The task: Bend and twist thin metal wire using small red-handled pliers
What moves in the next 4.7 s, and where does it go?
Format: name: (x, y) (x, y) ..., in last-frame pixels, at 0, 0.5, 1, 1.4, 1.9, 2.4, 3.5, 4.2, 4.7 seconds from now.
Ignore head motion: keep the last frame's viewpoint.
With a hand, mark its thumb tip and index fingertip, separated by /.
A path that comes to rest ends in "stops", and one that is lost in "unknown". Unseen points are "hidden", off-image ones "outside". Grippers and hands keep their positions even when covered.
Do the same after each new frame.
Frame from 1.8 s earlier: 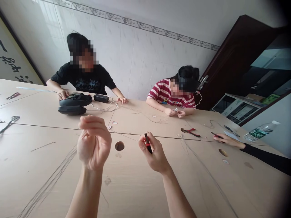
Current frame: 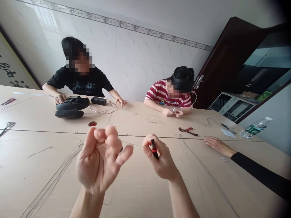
small red-and-black pliers: (154, 150) (151, 152) (152, 147) (151, 150) (151, 151) (151, 152) (150, 150) (148, 150) (155, 144)
thin metal wire: (130, 144) (128, 144) (140, 145) (140, 147) (140, 149) (140, 150) (139, 147) (137, 144) (140, 145)
left hand: (94, 132)/(104, 141) (106, 123)/(124, 121) (134, 139)/(140, 145) (134, 149)/(136, 155) (135, 149)/(136, 153) (136, 148)/(136, 153) (136, 146)/(135, 152) (134, 143)/(132, 148) (135, 145)/(134, 150)
right hand: (145, 146)/(148, 152) (141, 149)/(145, 154) (145, 146)/(147, 151) (143, 148)/(146, 153) (143, 150)/(144, 154) (144, 150)/(146, 154) (143, 148)/(144, 152) (140, 148)/(144, 153) (146, 139)/(148, 145)

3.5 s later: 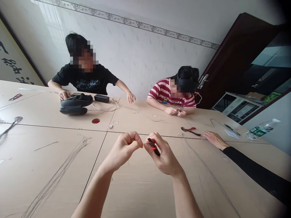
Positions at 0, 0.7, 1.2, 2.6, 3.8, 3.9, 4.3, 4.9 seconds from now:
small red-and-black pliers: (154, 147) (152, 147) (159, 141) (147, 148) (150, 147) (150, 147) (155, 146) (156, 146)
thin metal wire: (143, 144) (141, 141) (144, 142) (141, 136) (144, 137) (144, 137) (150, 143) (152, 144)
left hand: (139, 143)/(139, 148) (138, 140)/(136, 145) (138, 142)/(138, 147) (139, 137)/(138, 143) (142, 141)/(142, 146) (142, 142)/(142, 145) (147, 143)/(149, 147) (148, 143)/(152, 147)
right hand: (146, 145)/(148, 149) (144, 145)/(148, 150) (150, 136)/(152, 142) (147, 160)/(148, 142) (151, 158)/(150, 156) (151, 158)/(151, 156) (156, 156)/(155, 155) (158, 154)/(156, 150)

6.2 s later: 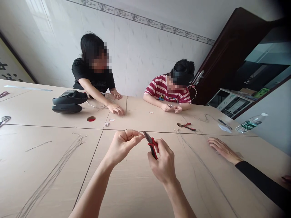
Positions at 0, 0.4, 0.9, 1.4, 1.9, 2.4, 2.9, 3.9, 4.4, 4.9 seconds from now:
small red-and-black pliers: (151, 144) (160, 138) (159, 139) (162, 137) (157, 140) (157, 141) (156, 142) (152, 146) (153, 145) (154, 146)
thin metal wire: (144, 136) (145, 137) (144, 137) (146, 137) (145, 136) (143, 140) stops
left hand: (143, 136)/(144, 139) (141, 136)/(140, 139) (142, 136)/(141, 139) (143, 137)/(143, 140) (144, 136)/(142, 140) (144, 141)/(144, 136) (144, 141)/(143, 142) stops
right hand: (153, 151)/(151, 147) (149, 146)/(150, 140) (145, 139)/(149, 141) (150, 136)/(152, 137) (146, 138)/(147, 144) (147, 139)/(148, 146) (146, 141)/(148, 147) (149, 145)/(148, 146) stops

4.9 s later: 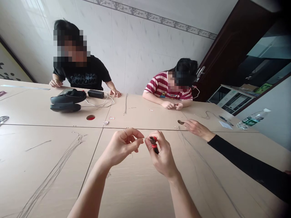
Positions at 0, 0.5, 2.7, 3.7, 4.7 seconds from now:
small red-and-black pliers: (154, 144) (153, 145) (157, 141) (158, 144) (169, 143)
thin metal wire: (144, 140) (143, 140) (147, 138) (136, 135) (155, 143)
right hand: (149, 142)/(148, 144) (148, 143)/(149, 144) (152, 140)/(153, 143) (151, 143)/(152, 145) (159, 139)/(161, 145)

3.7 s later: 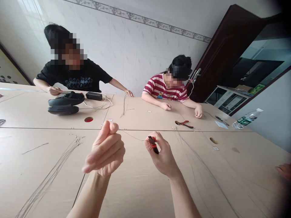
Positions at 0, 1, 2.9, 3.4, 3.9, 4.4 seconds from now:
small red-and-black pliers: (154, 144) (164, 143) (177, 137) (168, 139) (159, 147) (155, 145)
thin metal wire: (132, 136) (151, 143) hidden hidden (129, 171) (134, 159)
left hand: (112, 127)/(106, 126) (146, 136)/(153, 152) (115, 149)/(115, 168) unknown
right hand: (147, 143)/(148, 145) (155, 140)/(157, 144) (166, 134)/(167, 139) (159, 137)/(160, 142) (150, 144)/(153, 150) (147, 145)/(150, 150)

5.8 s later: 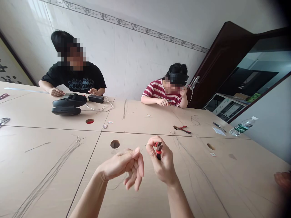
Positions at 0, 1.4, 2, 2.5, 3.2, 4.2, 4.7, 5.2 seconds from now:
small red-and-black pliers: (159, 151) (152, 154) (152, 155) (152, 154) (153, 153) (141, 147) stops
thin metal wire: (141, 149) (140, 146) (141, 149) (141, 148) (141, 147) (131, 139) (135, 140) (136, 141)
left hand: (142, 148)/(143, 178) (131, 134)/(140, 140) (135, 147)/(137, 154) (136, 147)/(135, 153) (138, 146)/(136, 152) (128, 139)/(127, 146) (134, 142)/(133, 147) (134, 142)/(134, 147)
right hand: (149, 147)/(151, 151) (144, 151)/(145, 154) (144, 150)/(144, 153) (144, 149)/(145, 153) (144, 148)/(146, 153) (143, 153)/(140, 148) (140, 148)/(140, 150) (139, 147)/(144, 154)

